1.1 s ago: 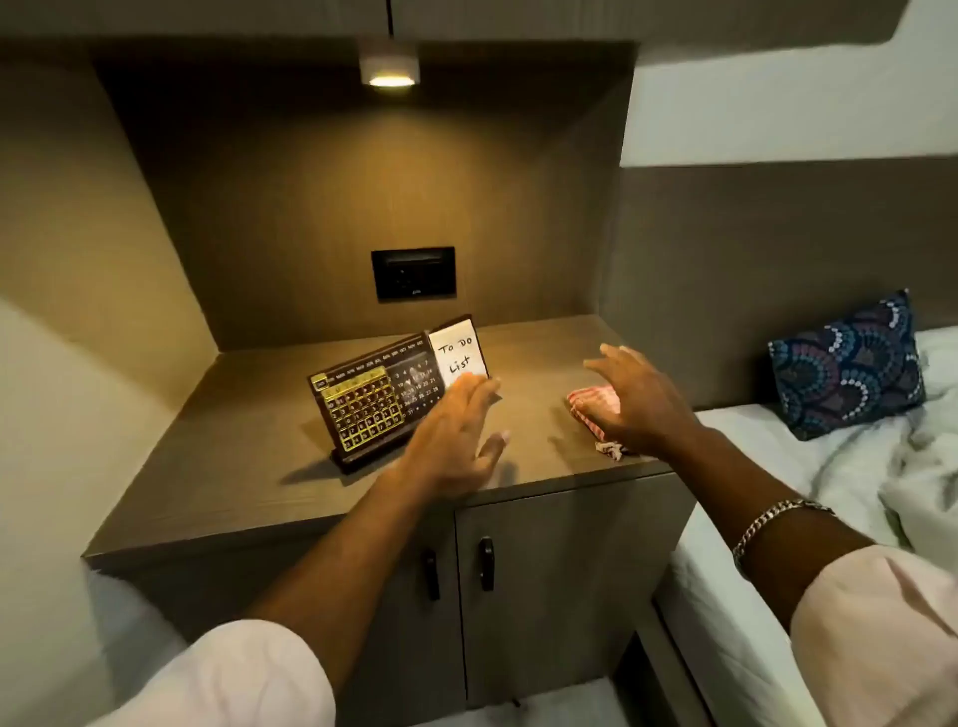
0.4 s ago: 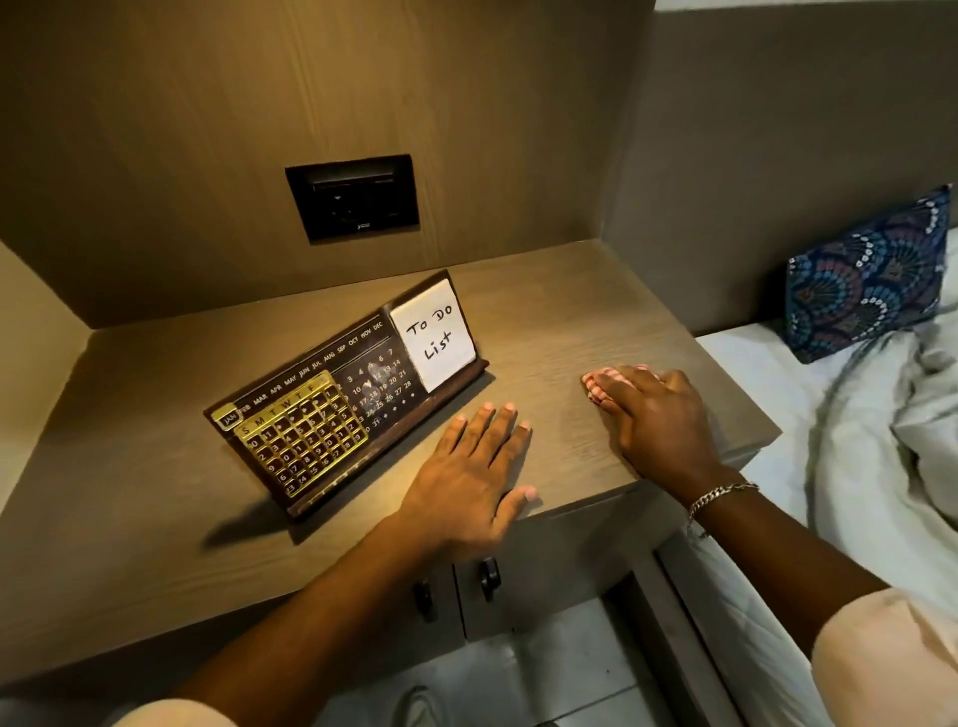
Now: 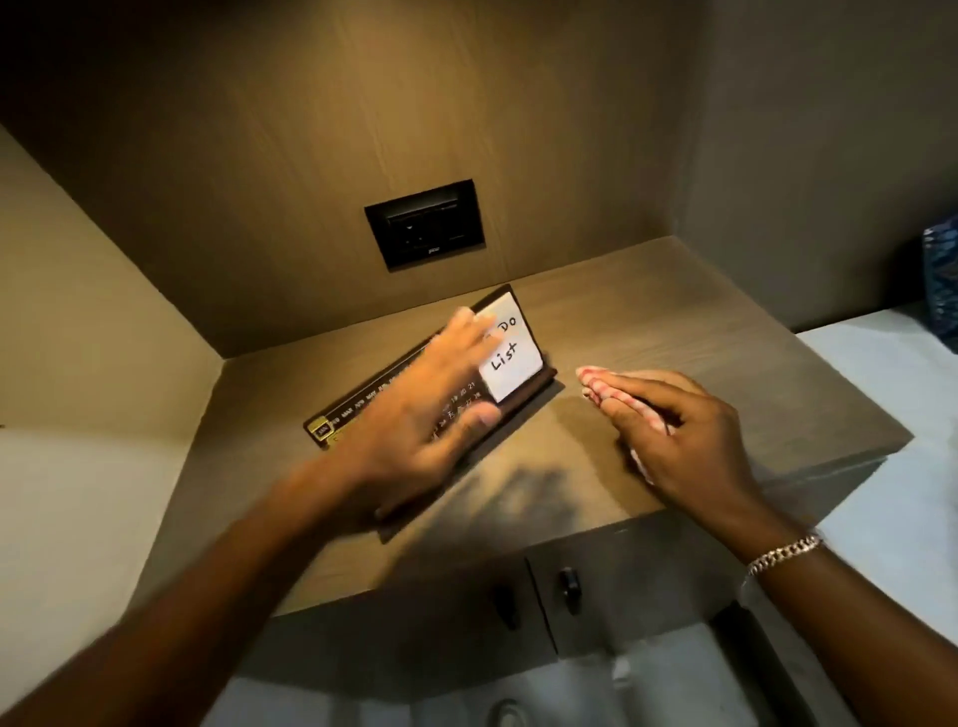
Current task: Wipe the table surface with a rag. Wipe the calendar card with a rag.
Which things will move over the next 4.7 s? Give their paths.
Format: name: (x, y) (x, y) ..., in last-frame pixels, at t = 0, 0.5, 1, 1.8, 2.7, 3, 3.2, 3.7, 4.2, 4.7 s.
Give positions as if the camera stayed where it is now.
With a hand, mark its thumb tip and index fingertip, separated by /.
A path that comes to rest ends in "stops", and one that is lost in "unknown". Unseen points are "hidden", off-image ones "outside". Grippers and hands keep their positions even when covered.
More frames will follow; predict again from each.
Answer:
red and white checkered rag: (623, 403) (481, 374) (447, 392) (446, 388) (425, 371) (460, 386) (441, 360) (477, 399) (528, 387) (506, 415)
wooden desk calendar with to-do card: (437, 402) (433, 404) (441, 393) (443, 392) (443, 392) (445, 396) (442, 398) (451, 403) (460, 410) (468, 414)
left hand: (493, 402)/(495, 324) (385, 396)/(428, 313) (383, 406)/(435, 325) (395, 404)/(437, 319) (395, 407)/(438, 318) (393, 409)/(438, 318) (394, 410)/(438, 321) (396, 416)/(440, 320) (402, 424)/(448, 325) (409, 425)/(454, 329)
right hand: (607, 400)/(597, 371) (473, 372)/(483, 344) (417, 415)/(463, 367) (424, 407)/(446, 372) (412, 400)/(421, 357) (444, 404)/(458, 367) (433, 384)/(438, 344) (464, 412)/(474, 400) (533, 399)/(534, 391) (504, 430)/(500, 404)

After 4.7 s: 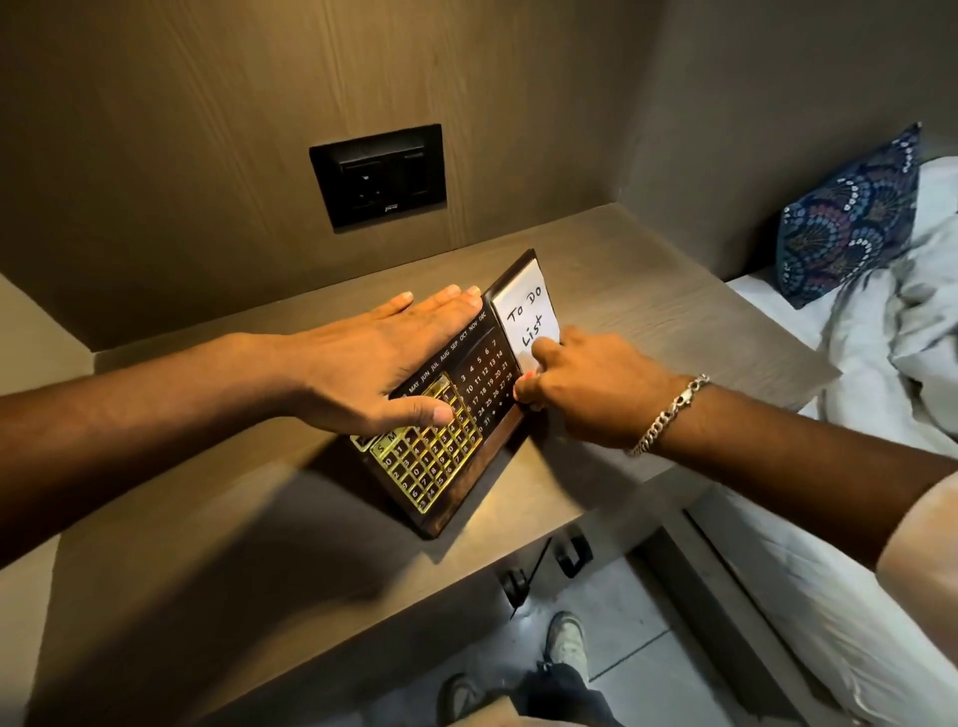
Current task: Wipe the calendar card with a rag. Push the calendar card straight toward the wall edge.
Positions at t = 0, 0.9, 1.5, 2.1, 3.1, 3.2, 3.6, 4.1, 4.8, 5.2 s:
red and white checkered rag: (524, 390) (536, 394) (587, 359) (569, 399) (593, 397) (579, 401) (525, 451) (506, 383) (694, 326) (718, 339)
wooden desk calendar with to-do card: (470, 393) (486, 395) (511, 389) (514, 390) (510, 394) (511, 394) (506, 401) (505, 399) (556, 390) (532, 396)
left hand: (457, 411)/(479, 296) (477, 410)/(497, 292) (505, 405)/(525, 288) (511, 410)/(531, 290) (497, 413)/(525, 294) (498, 412)/(524, 295) (498, 416)/(526, 294) (494, 431)/(519, 296) (537, 357)/(475, 276) (470, 487)/(405, 456)
right hand: (531, 406)/(516, 378) (554, 432)/(526, 393) (589, 386)/(577, 360) (563, 407)/(556, 389) (593, 398)/(577, 371) (581, 408)/(567, 374) (526, 459)/(525, 450) (520, 418)/(508, 363) (688, 388)/(691, 319) (657, 354)/(644, 287)

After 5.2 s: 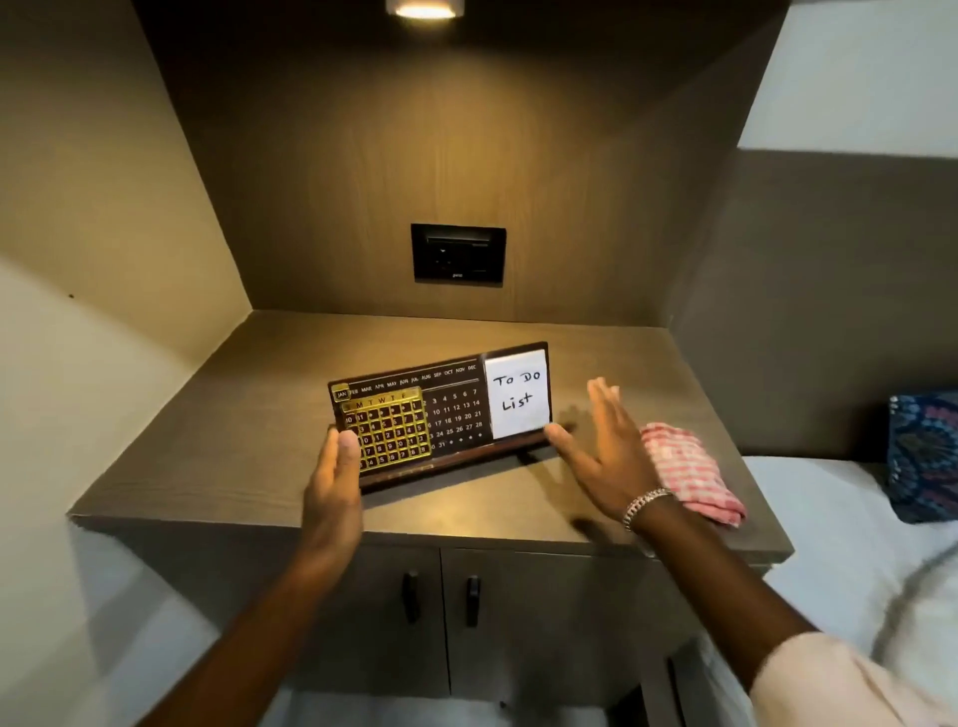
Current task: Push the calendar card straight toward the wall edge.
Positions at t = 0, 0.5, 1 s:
wooden desk calendar with to-do card: (445, 417) (452, 302) (445, 307)
left hand: (347, 434)/(349, 420) (353, 298)/(379, 305) (365, 287)/(391, 299)
right hand: (552, 426)/(590, 382) (541, 307)/(528, 314) (506, 319)/(534, 312)

